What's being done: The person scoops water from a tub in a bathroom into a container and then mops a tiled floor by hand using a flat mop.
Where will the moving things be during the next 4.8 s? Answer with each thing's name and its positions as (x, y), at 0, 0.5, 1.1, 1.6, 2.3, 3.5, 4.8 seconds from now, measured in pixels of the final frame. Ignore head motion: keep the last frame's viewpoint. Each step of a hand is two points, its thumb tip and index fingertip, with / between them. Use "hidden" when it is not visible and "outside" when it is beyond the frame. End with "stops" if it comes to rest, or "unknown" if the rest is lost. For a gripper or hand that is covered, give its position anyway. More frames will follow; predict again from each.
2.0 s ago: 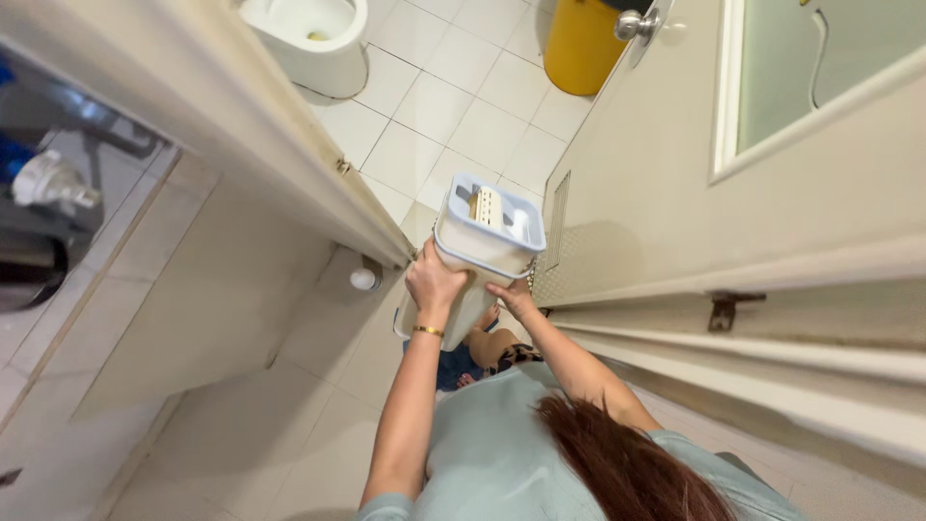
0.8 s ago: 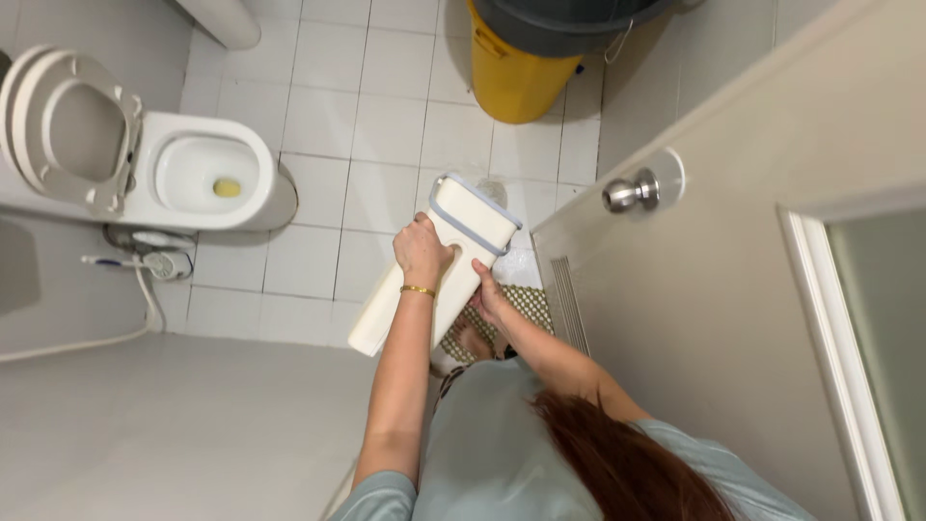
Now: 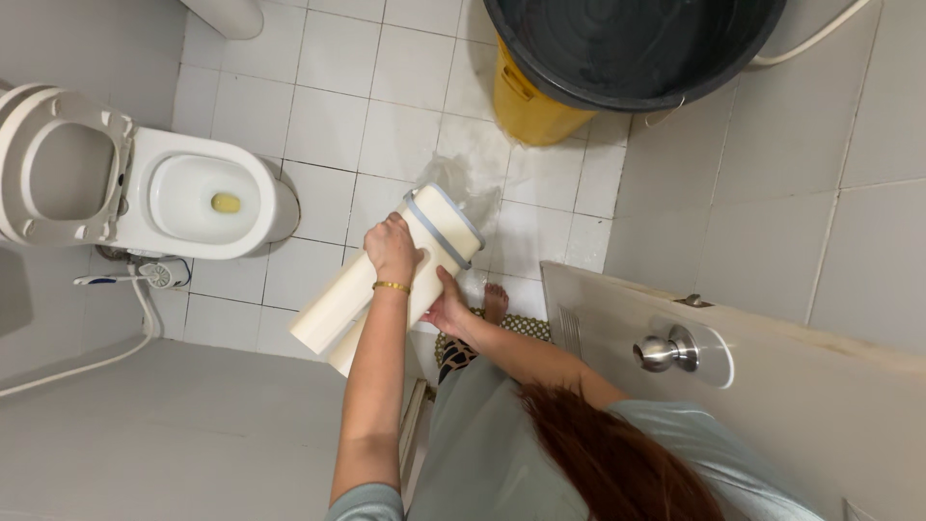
cream mop bucket with blue lid: (398, 272) (351, 223) (377, 150) (416, 58) (436, 16) (451, 47) (426, 31)
left hand: (421, 254)/(391, 228) (393, 188)/(382, 159) (408, 125)/(392, 90) (409, 70)/(379, 40) (429, 36)/(394, 18) (455, 66)/(418, 66) (429, 62)/(388, 60)
right hand: (440, 267)/(419, 274) (418, 219)/(371, 229) (439, 143)/(400, 156) (497, 70)/(491, 75) outside outside outside

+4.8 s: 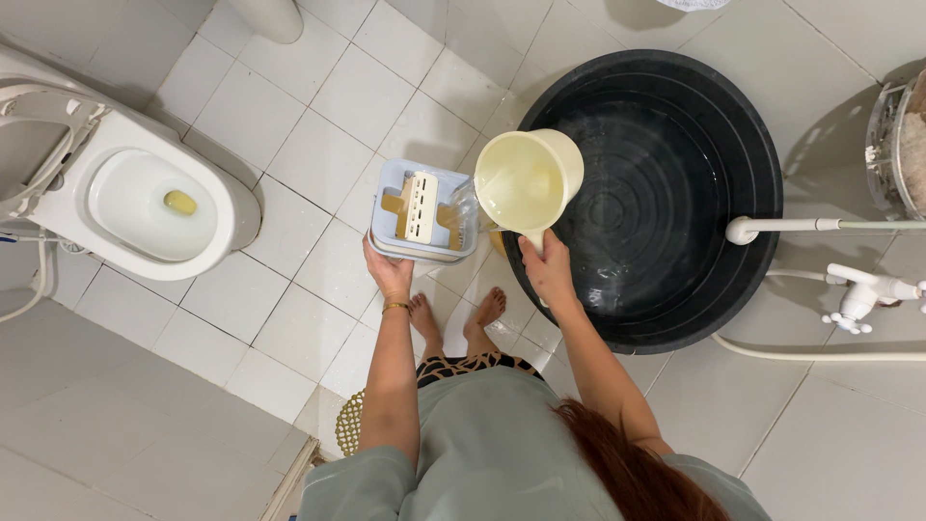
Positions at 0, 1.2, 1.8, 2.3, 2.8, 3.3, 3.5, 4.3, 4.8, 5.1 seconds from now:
cream mop bucket with blue lid: (422, 213) (433, 215) (428, 229) (438, 227) (435, 219) (436, 226) (438, 227) (448, 233) (449, 230) (459, 224)
cream plastic water dipper: (527, 184) (523, 188) (559, 224) (551, 197) (539, 191) (538, 187) (535, 187) (613, 218) (572, 214) (568, 204)
left hand: (414, 242)/(375, 225) (426, 247)/(392, 229) (420, 255)/(388, 243) (431, 255)/(395, 243) (429, 250)/(387, 240) (429, 257)/(388, 243) (428, 258)/(388, 244) (437, 262)/(400, 244) (438, 259)/(401, 241) (446, 254)/(410, 235)
right hand: (522, 236)/(523, 238) (522, 245)/(528, 239) (544, 243)/(551, 243) (546, 248)/(552, 255) (526, 254)/(530, 246) (522, 255)/(531, 245) (521, 256)/(529, 245) (583, 250)/(598, 244) (561, 255)/(565, 260) (557, 256)/(559, 256)

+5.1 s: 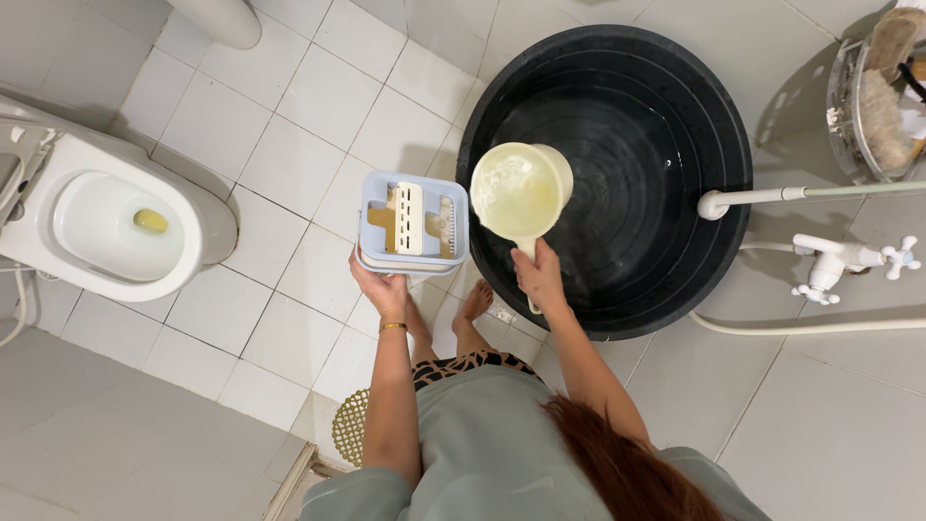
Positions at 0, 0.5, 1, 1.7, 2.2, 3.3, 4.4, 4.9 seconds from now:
cream mop bucket with blue lid: (412, 224) (413, 223) (414, 225) (359, 236) (257, 297) outside outside outside
cream plastic water dipper: (521, 195) (508, 188) (534, 196) (530, 245) (530, 245) hidden hidden hidden
left hand: (402, 256)/(362, 240) (402, 256)/(362, 237) (403, 257)/(363, 241) (359, 274)/(313, 272) (278, 327)/(229, 338) outside outside outside
right hand: (514, 250)/(516, 249) (503, 252)/(508, 240) (523, 246)/(524, 249) (398, 289)/(406, 263) (293, 290)/(305, 287) outside outside outside

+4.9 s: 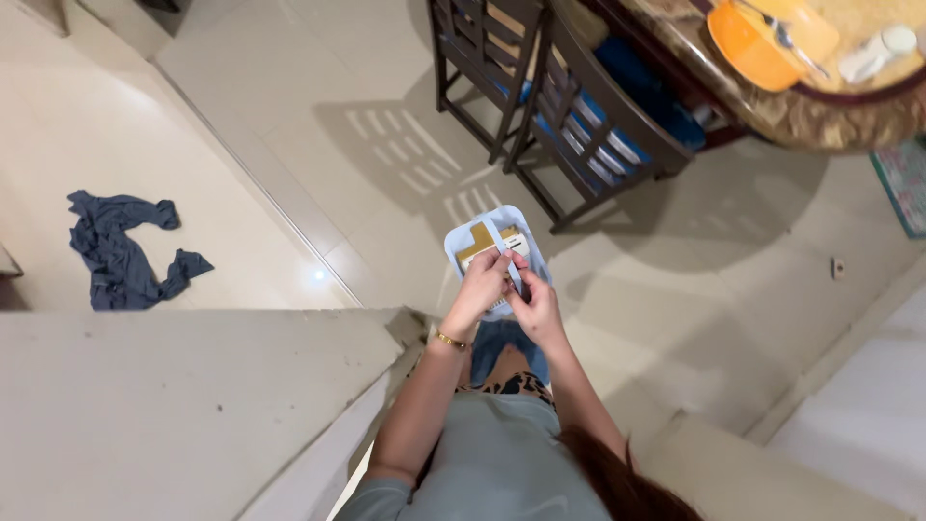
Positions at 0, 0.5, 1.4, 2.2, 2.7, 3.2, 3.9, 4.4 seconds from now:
cream mop bucket with blue lid: (495, 258) (448, 170) outside outside outside outside outside outside
left hand: (508, 249)/(520, 260) (455, 153)/(467, 161) outside outside outside outside outside outside
right hand: (506, 285)/(506, 270) (463, 184)/(464, 182) outside outside outside outside outside outside

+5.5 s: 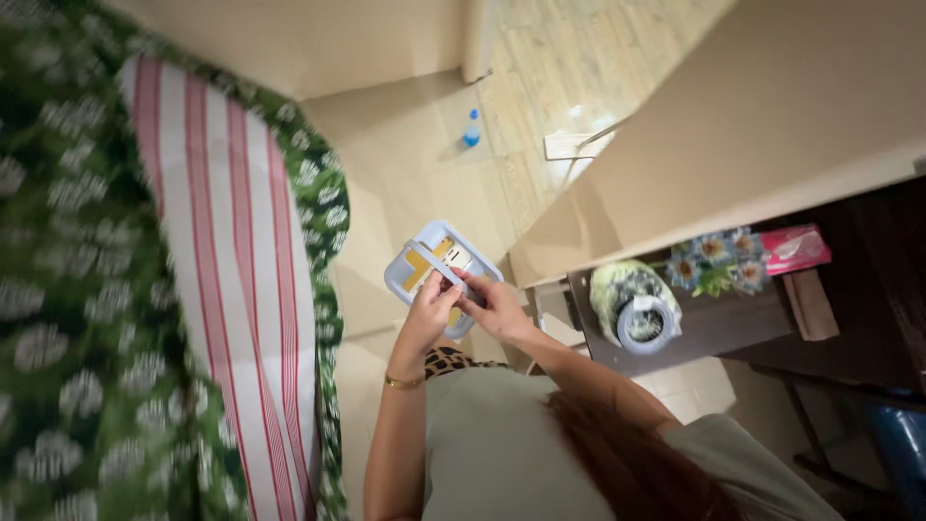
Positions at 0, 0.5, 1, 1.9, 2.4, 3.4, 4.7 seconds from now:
cream mop bucket with blue lid: (441, 275) (439, 113) (500, 27) (583, 1) outside outside outside
flat mop with metal pole: (596, 137) (596, 137) (596, 137) (701, 149) (753, 61) (807, 2) outside
left hand: (458, 286)/(462, 275) (452, 137)/(460, 132) (501, 43)/(507, 43) (579, 5)/(582, 8) outside outside outside
right hand: (460, 301)/(454, 271) (447, 131)/(451, 114) (508, 26)/(504, 39) (715, 98)/(710, 124) (755, 27)/(743, 34) outside outside

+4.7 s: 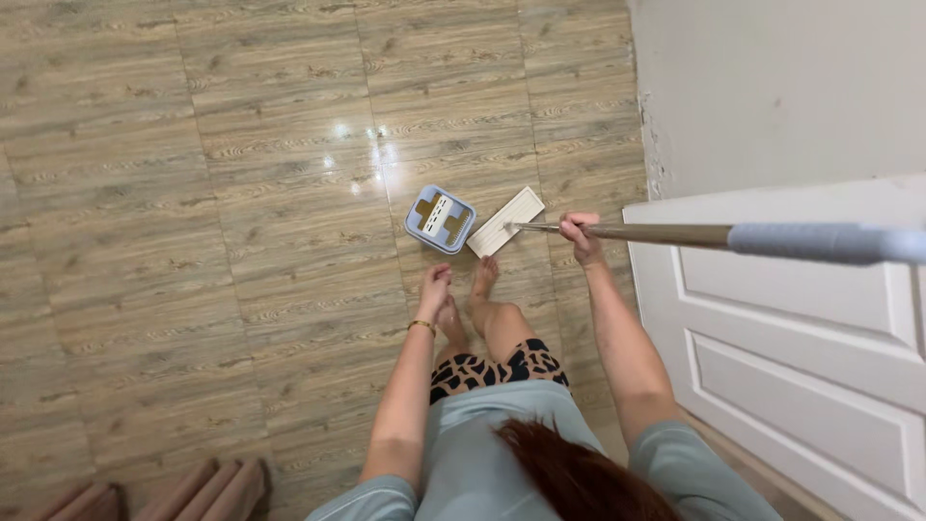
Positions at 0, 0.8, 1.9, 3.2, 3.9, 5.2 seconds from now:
flat mop with metal pole: (600, 232) (582, 247) (507, 197) (461, 151) (492, 180) outside
left hand: (453, 264)/(452, 255) (542, 253)/(543, 241) (429, 189)/(426, 171) (409, 210)/(409, 199) (383, 214)/(382, 203) outside
right hand: (563, 222)/(573, 234) (548, 256)/(556, 226) (479, 196)/(482, 186) (473, 124)/(470, 156) (427, 182)/(435, 192) outside

